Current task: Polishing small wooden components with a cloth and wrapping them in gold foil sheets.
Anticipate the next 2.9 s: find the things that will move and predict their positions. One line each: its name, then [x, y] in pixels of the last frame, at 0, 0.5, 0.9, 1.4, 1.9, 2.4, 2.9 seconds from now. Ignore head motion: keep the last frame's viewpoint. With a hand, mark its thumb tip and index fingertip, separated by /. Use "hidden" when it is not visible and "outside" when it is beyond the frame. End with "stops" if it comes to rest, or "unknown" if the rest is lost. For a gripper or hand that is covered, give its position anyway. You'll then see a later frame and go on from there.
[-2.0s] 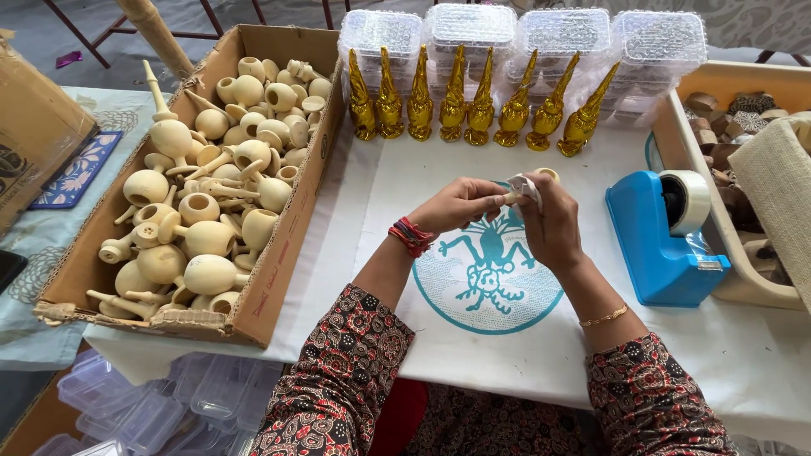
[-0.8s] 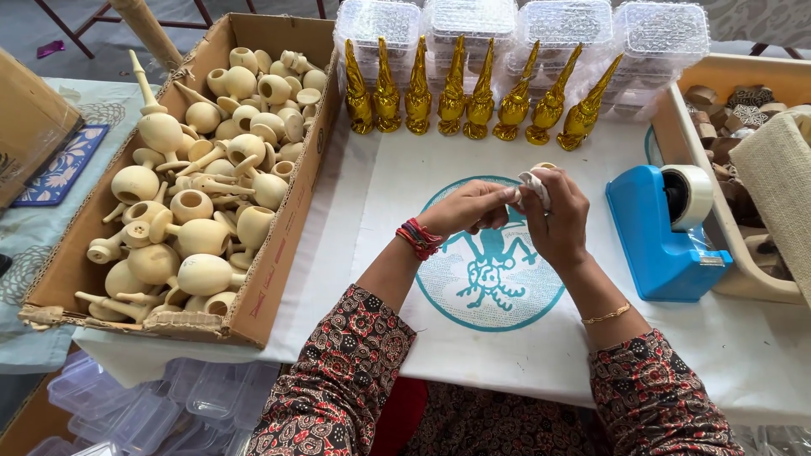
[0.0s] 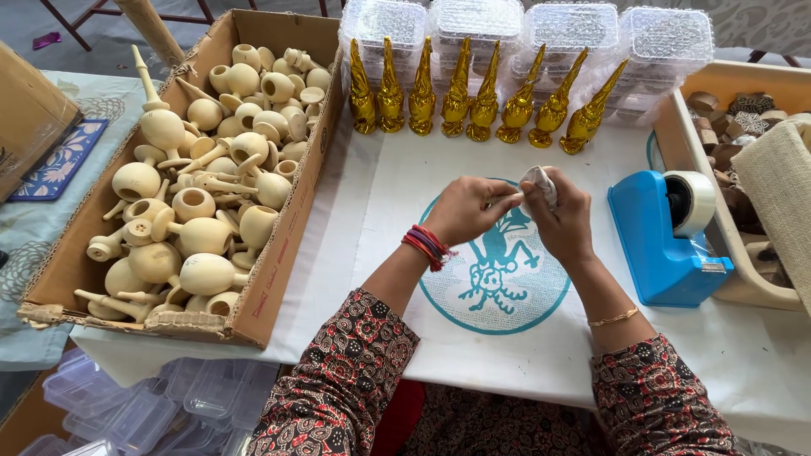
pale grey polishing cloth: [540, 184] [534, 192] [522, 193] [525, 199] [529, 195] [528, 190] [536, 189]
right hand: [524, 186]/[529, 183] [518, 191]/[525, 188] [506, 194]/[512, 190] [516, 192]/[514, 198] [517, 192]/[514, 200] [525, 182]/[521, 192] [549, 171]/[532, 189]

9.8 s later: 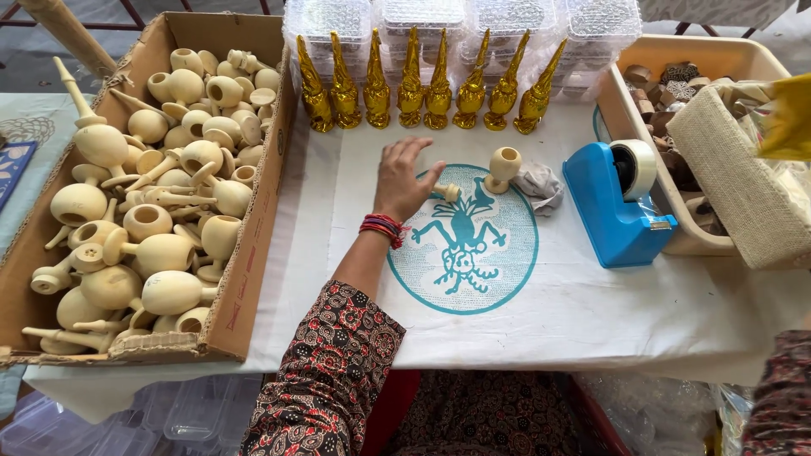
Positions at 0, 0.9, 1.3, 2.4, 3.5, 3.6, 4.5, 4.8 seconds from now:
round wooden goblet-shaped pot: [503, 168] [503, 168] hidden hidden [427, 183] [423, 184] [424, 182] [428, 171]
gold foil sheet with silver back: hidden [441, 195] [451, 193] [440, 211] [437, 232] stops
left hand: [445, 165]/[430, 142] [407, 151]/[392, 141] [417, 168]/[420, 165] [448, 225]/[433, 219] unknown

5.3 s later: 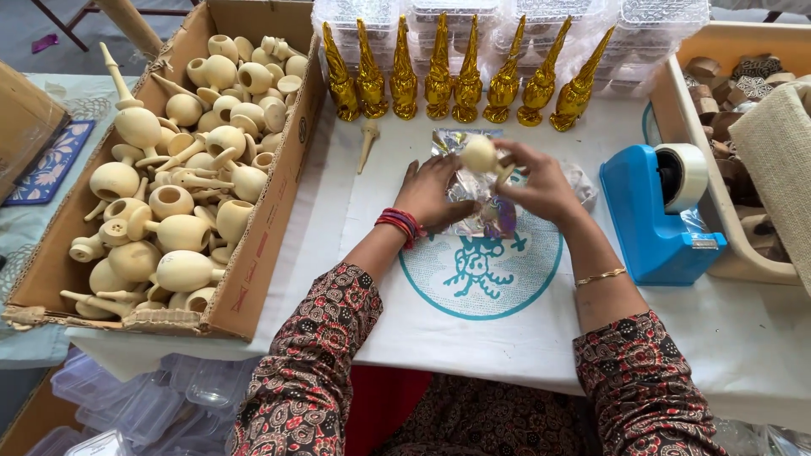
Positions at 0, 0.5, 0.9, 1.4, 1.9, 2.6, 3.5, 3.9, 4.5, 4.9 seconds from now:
round wooden goblet-shaped pot: [483, 156] [474, 194] [472, 193] [474, 188] [469, 186] stops
gold foil sheet with silver back: [474, 186] [477, 176] [476, 170] [474, 172] [473, 170] [484, 173] stops
strip of clear tape: hidden hidden hidden hidden hidden hidden hidden [709, 219] [741, 260] [526, 188]
left hand: [475, 212]/[460, 158] [469, 211]/[483, 175] [477, 208]/[484, 173] [466, 215]/[482, 167] [473, 201]/[483, 171] [476, 193]/[478, 179] stops
right hand: [498, 186]/[493, 143] [492, 223]/[485, 186] [488, 223]/[485, 220] [494, 240]/[483, 203] [488, 197]/[488, 194] [523, 193]/[517, 171] [713, 229]/[725, 232] [734, 232]/[731, 232] [731, 275]/[771, 262] [534, 221]/[532, 215]

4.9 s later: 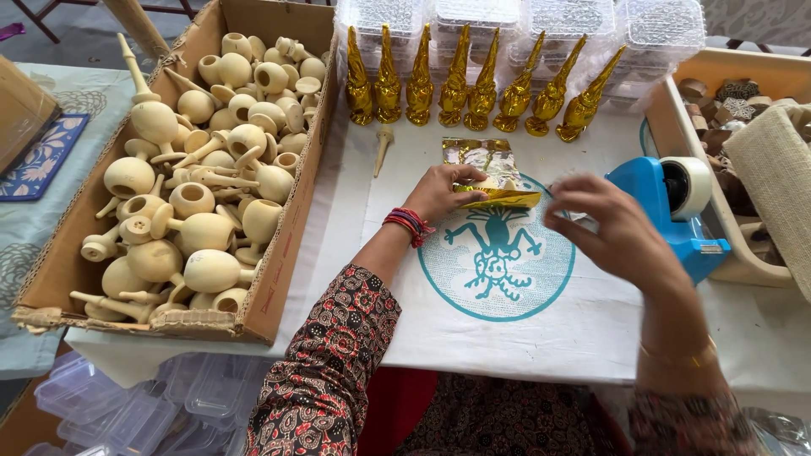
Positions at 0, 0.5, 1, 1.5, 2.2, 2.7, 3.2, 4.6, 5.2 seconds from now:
strip of clear tape: [540, 190] [487, 164] [477, 160] [481, 168] hidden hidden hidden hidden hidden
left hand: [486, 197]/[486, 179] [484, 198]/[485, 179] [483, 198]/[487, 179] [483, 202]/[481, 164] [487, 199]/[476, 167] [480, 186]/[479, 184] [456, 169]/[451, 149] [468, 152]/[464, 150] [487, 168]/[486, 167]
right hand: [548, 222]/[545, 216] [495, 191]/[489, 158] [489, 188]/[484, 151] [492, 181]/[495, 152] [512, 189]/[489, 178] [489, 213]/[479, 185] [486, 195]/[481, 182] [498, 193]/[494, 178] [497, 195]/[492, 180]

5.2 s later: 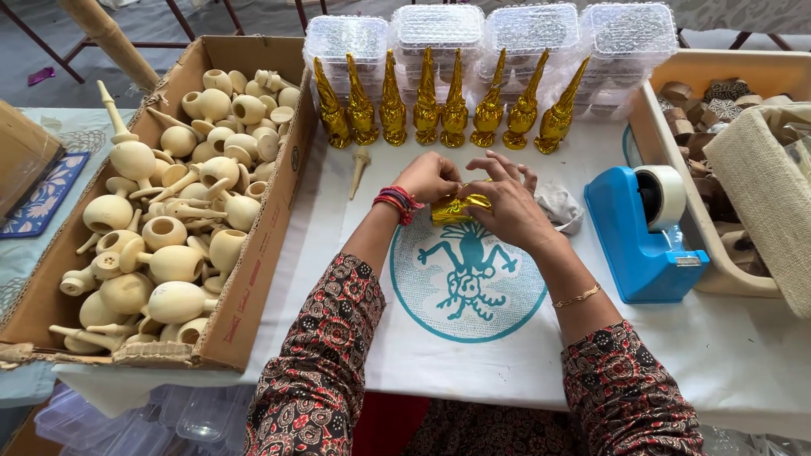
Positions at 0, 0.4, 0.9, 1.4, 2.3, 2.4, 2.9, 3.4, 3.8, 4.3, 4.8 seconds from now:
gold foil sheet with silver back: [459, 209] [460, 210] [466, 205] [468, 209] [478, 200] [479, 201] [479, 200] [479, 198] [481, 198] [464, 199] [469, 195]
strip of clear tape: hidden hidden hidden hidden hidden hidden [677, 235] [711, 274] [521, 213] [471, 179] hidden
left hand: [457, 188]/[457, 187] [453, 203]/[457, 193] [460, 210]/[456, 198] [464, 224]/[454, 202] [459, 217]/[456, 198] [458, 217]/[456, 198] [455, 216]/[455, 197] [456, 215]/[454, 198] [460, 216]/[456, 195] [457, 210]/[458, 173] [459, 210]/[456, 169]
right hand: [466, 214]/[461, 200] [467, 212]/[460, 200] [465, 212]/[464, 185] [463, 217]/[462, 190] [681, 244]/[693, 252] [681, 246]/[696, 253] [695, 244]/[701, 240] [703, 289]/[734, 274] [531, 231]/[532, 226] [463, 179]/[490, 157] [462, 188]/[490, 165]

